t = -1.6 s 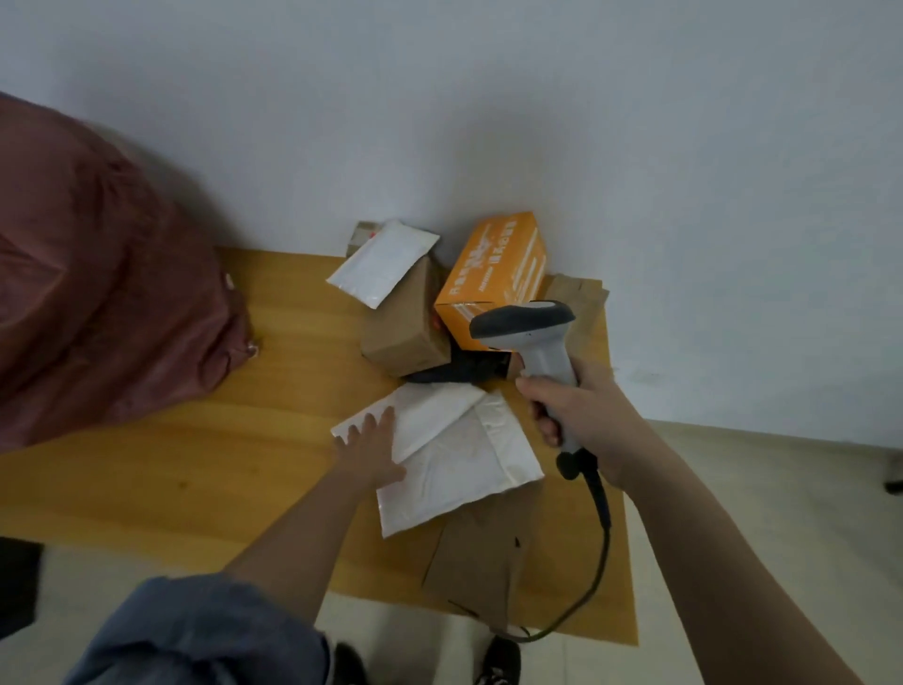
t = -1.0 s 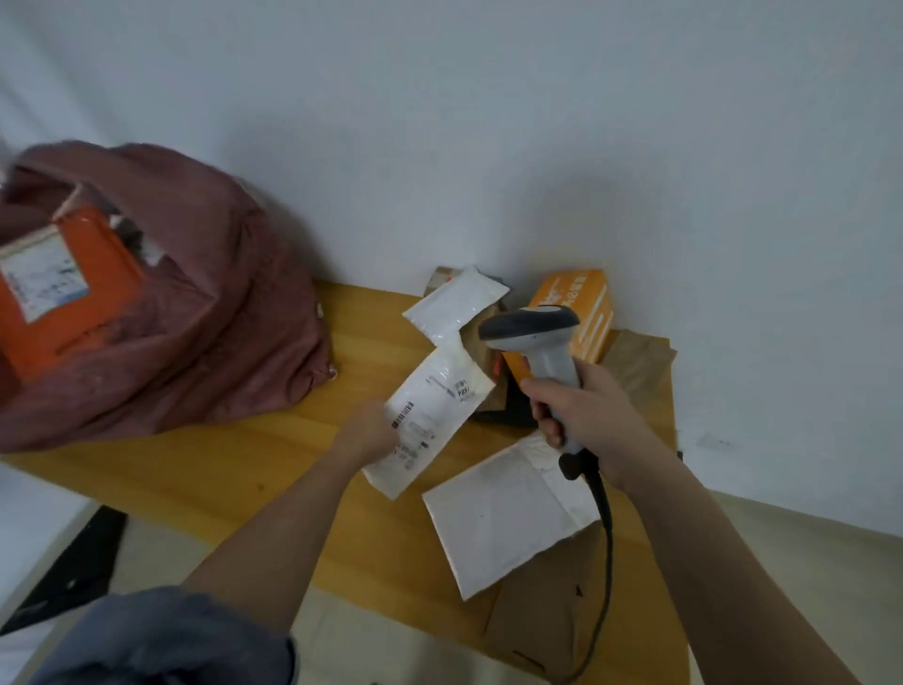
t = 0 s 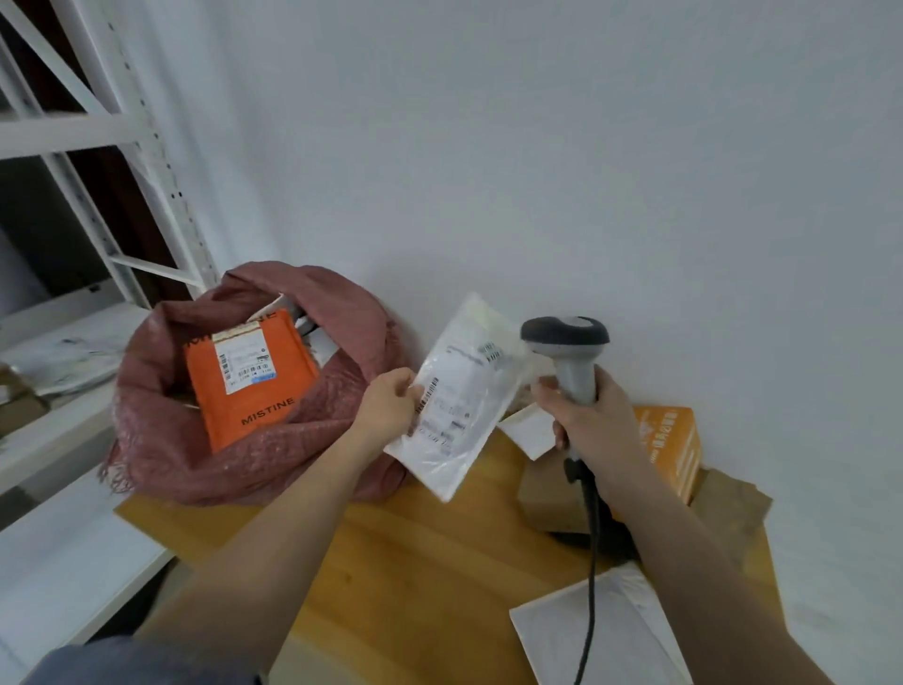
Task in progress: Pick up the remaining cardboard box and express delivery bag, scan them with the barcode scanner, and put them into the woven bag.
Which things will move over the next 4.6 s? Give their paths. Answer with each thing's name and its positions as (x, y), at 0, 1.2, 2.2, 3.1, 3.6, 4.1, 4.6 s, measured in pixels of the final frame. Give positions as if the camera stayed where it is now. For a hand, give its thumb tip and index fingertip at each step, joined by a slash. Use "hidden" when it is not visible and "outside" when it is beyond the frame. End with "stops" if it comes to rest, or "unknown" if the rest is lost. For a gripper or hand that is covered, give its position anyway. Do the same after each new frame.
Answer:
gray barcode scanner: (571, 360) (457, 348) (416, 341) (383, 351) (491, 368) (630, 456) (649, 493)
narrow white mailer: (460, 395) (380, 373) (354, 381) (278, 363) (279, 364) (286, 373) (286, 373)
left hand: (417, 386)/(416, 401) (342, 385)/(338, 366) (309, 398)/(305, 383) (258, 371)/(237, 376) (320, 374)/(311, 352) (539, 607)/(510, 584) (548, 627)/(543, 624)
right hand: (533, 384)/(548, 377) (449, 352)/(443, 377) (409, 346)/(405, 378) (369, 348)/(370, 367) (481, 363)/(474, 375) (622, 455)/(610, 468) (636, 508)/(632, 510)

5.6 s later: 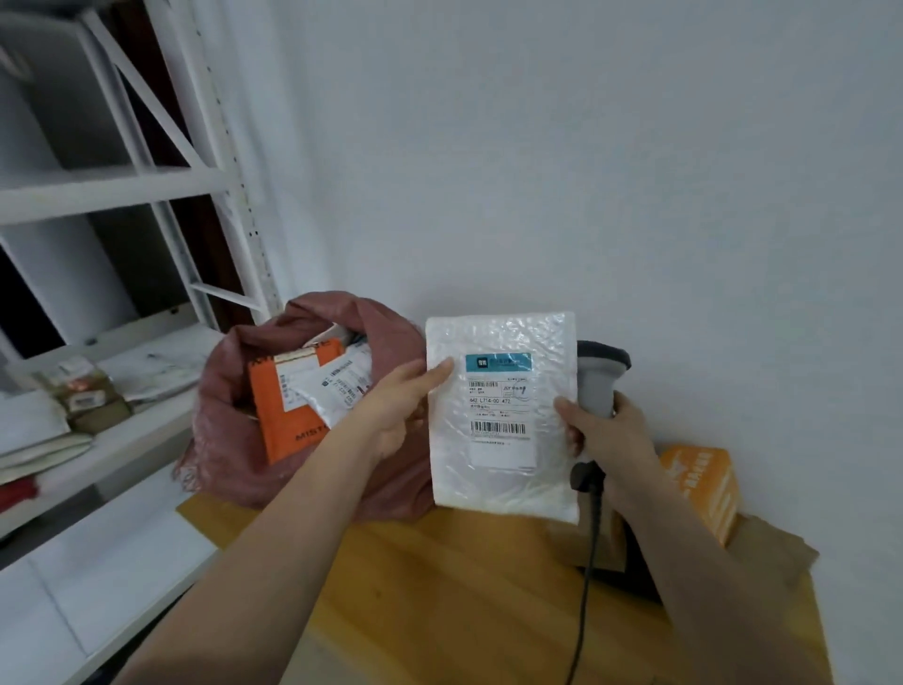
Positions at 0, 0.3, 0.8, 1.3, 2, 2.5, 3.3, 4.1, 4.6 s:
gray barcode scanner: (598, 384) (598, 372) (547, 378) (576, 367) (517, 370) (420, 351) (508, 347) (639, 401) (646, 413)
white bubble mailer with teal label: (502, 414) (494, 399) (412, 391) (410, 399) (329, 392) (313, 364) (353, 359) (355, 377) (355, 377)
small white mailer: (568, 456) (568, 456) (568, 456) (568, 456) (568, 456) (568, 456) (568, 456) (587, 439) (566, 441)
left hand: (456, 357)/(456, 368) (456, 422)/(467, 413) (399, 422)/(404, 414) (395, 431)/(401, 418) (313, 421)/(301, 414) (297, 371)/(266, 364) (349, 365)/(321, 344) (574, 461)/(559, 429) (563, 486)/(554, 464)
right hand: (557, 398)/(571, 397) (555, 387)/(570, 389) (553, 372)/(530, 407) (587, 362)/(563, 406) (521, 364)/(498, 394) (416, 346)/(409, 364) (506, 342)/(494, 359) (635, 395)/(623, 411) (642, 408)/(633, 422)

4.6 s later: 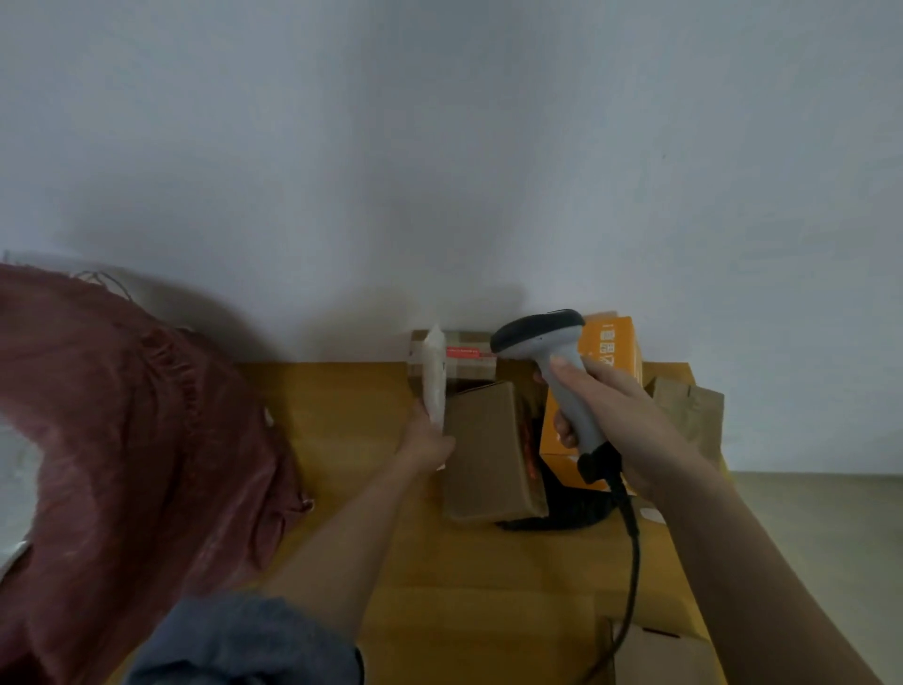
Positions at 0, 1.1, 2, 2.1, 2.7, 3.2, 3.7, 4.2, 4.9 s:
gray barcode scanner: (556, 356) outside hidden hidden hidden hidden hidden hidden (559, 409)
small white mailer: (435, 381) (140, 444) outside outside outside outside outside outside outside
left hand: (449, 441)/(428, 407) (194, 535)/(193, 447) outside outside outside outside outside outside (306, 428)/(280, 421)
right hand: (549, 355)/(536, 372) outside unknown

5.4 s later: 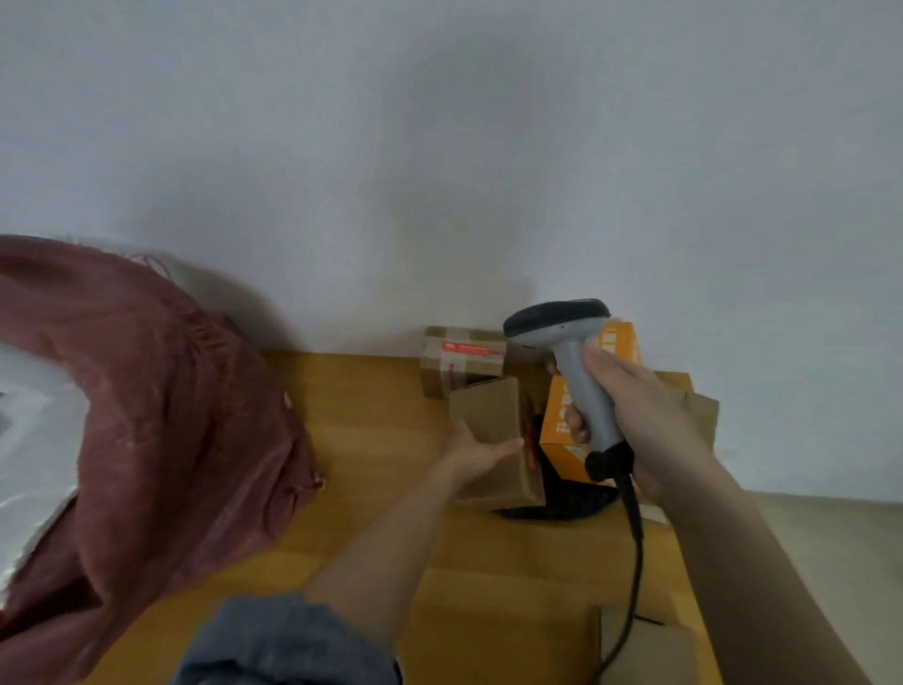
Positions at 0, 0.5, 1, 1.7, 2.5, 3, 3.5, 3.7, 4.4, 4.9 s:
gray barcode scanner: (570, 349) (552, 351) (503, 392) (187, 615) hidden hidden hidden hidden hidden hidden
brown cardboard box with shipping label: (495, 441) (454, 450) (357, 435) (127, 501) outside (36, 405) (238, 517) (256, 604) (149, 408) (156, 421)
left hand: (524, 437)/(463, 417) (476, 440)/(422, 434) (306, 486)/(347, 458) outside/(120, 493) outside (35, 649)/(162, 403) outside/(26, 355) outside/(212, 478) (22, 436)/(153, 416) (3, 437)/(176, 425)
right hand: (581, 335)/(554, 353) (550, 343)/(532, 358) (444, 413)/(474, 370) (178, 607)/(293, 430) (116, 479)/(336, 350) (121, 515)/(377, 331) (358, 670)/(466, 343) outside/(432, 407) unknown

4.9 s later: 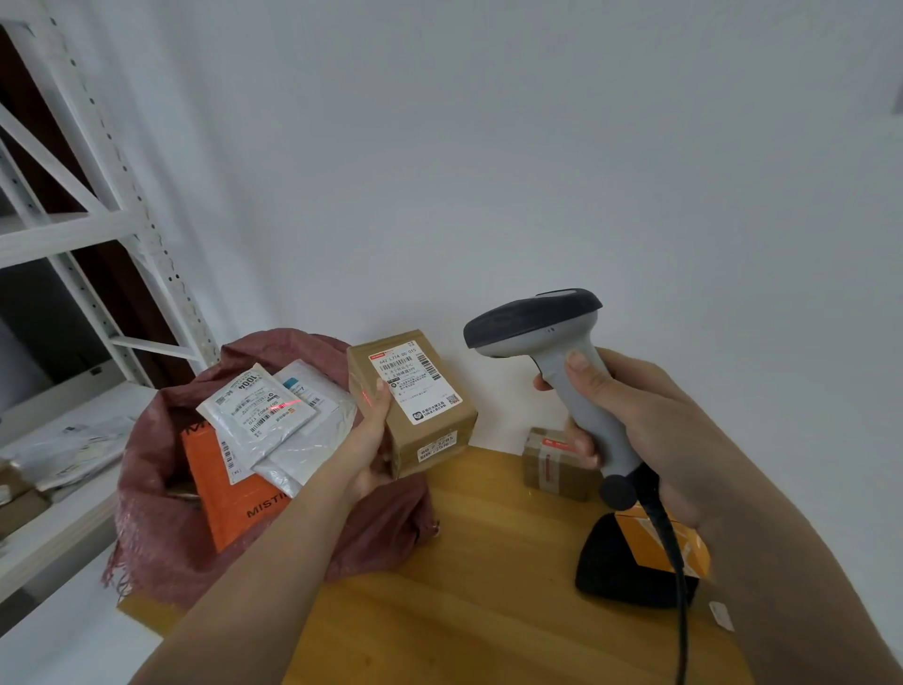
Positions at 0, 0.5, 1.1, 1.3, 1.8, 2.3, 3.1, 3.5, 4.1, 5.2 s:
gray barcode scanner: (562, 354) (581, 361) (544, 509) (540, 562) (556, 597) (535, 598) hidden hidden hidden hidden
brown cardboard box with shipping label: (412, 401) (427, 414) (443, 475) (451, 495) (461, 503) (438, 461) (267, 391) (262, 386) (223, 409) (234, 365)
red woven bag: (271, 466) (271, 466) (271, 466) (271, 466) (271, 466) (271, 466) (271, 466) (287, 474) (279, 449) (293, 404)
left hand: (388, 378)/(417, 406) (415, 392)/(417, 422) (438, 480)/(418, 483) (445, 499)/(426, 505) (448, 507)/(435, 510) (410, 461)/(402, 463) (200, 418)/(196, 419) (168, 413)/(144, 393) (148, 349)/(165, 349) (170, 331)/(182, 339)
right hand: (565, 351)/(534, 385) (586, 361)/(558, 391) (534, 514)/(534, 514) (538, 566)/(545, 572) (560, 606)/(568, 615) (492, 459)/(484, 467) (280, 406)/(317, 377) (277, 374)/(294, 369) (227, 388)/(252, 389) (373, 266)/(361, 274)

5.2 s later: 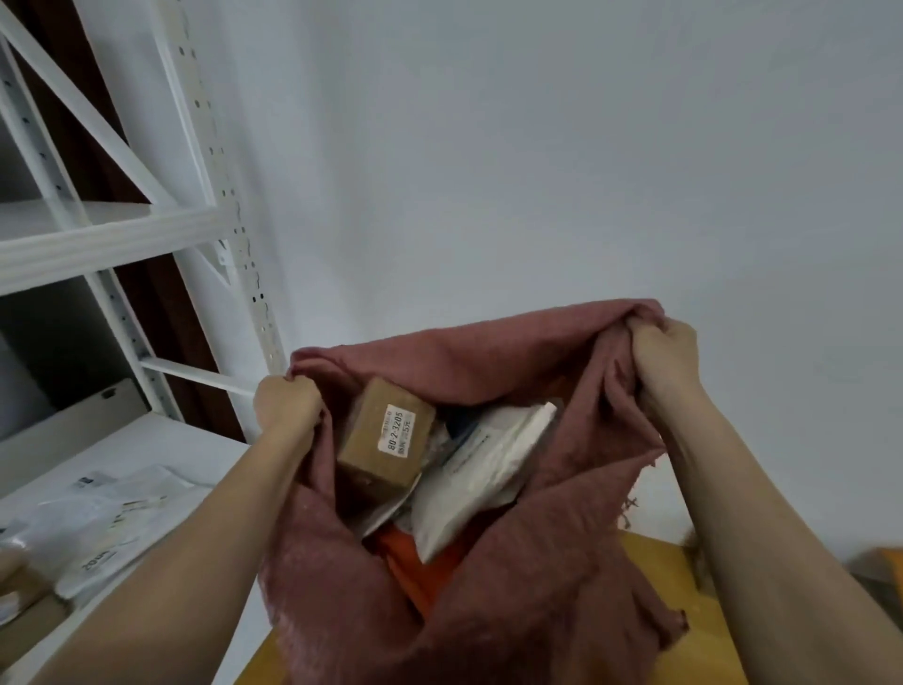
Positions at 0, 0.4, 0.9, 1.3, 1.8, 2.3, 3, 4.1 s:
white bubble mailer with teal label: (477, 473) (477, 473) (477, 473) (477, 473) (554, 533) (537, 483) (561, 499) (548, 492)
red woven bag: (466, 501) (487, 518) (485, 539) (481, 548) (473, 532) (464, 557) stops
left hand: (295, 388)/(308, 397) (272, 398)/(290, 405) (340, 412)/(345, 417) (379, 405)/(362, 393) (463, 397)/(435, 345) (486, 457)/(488, 456) (557, 482)/(556, 467) outside
right hand: (630, 319)/(615, 330) (679, 383)/(671, 369) (628, 425)/(620, 426) (604, 441)/(611, 422) (597, 610)/(539, 516) (588, 490)/(567, 490) (634, 528)/(618, 489) outside

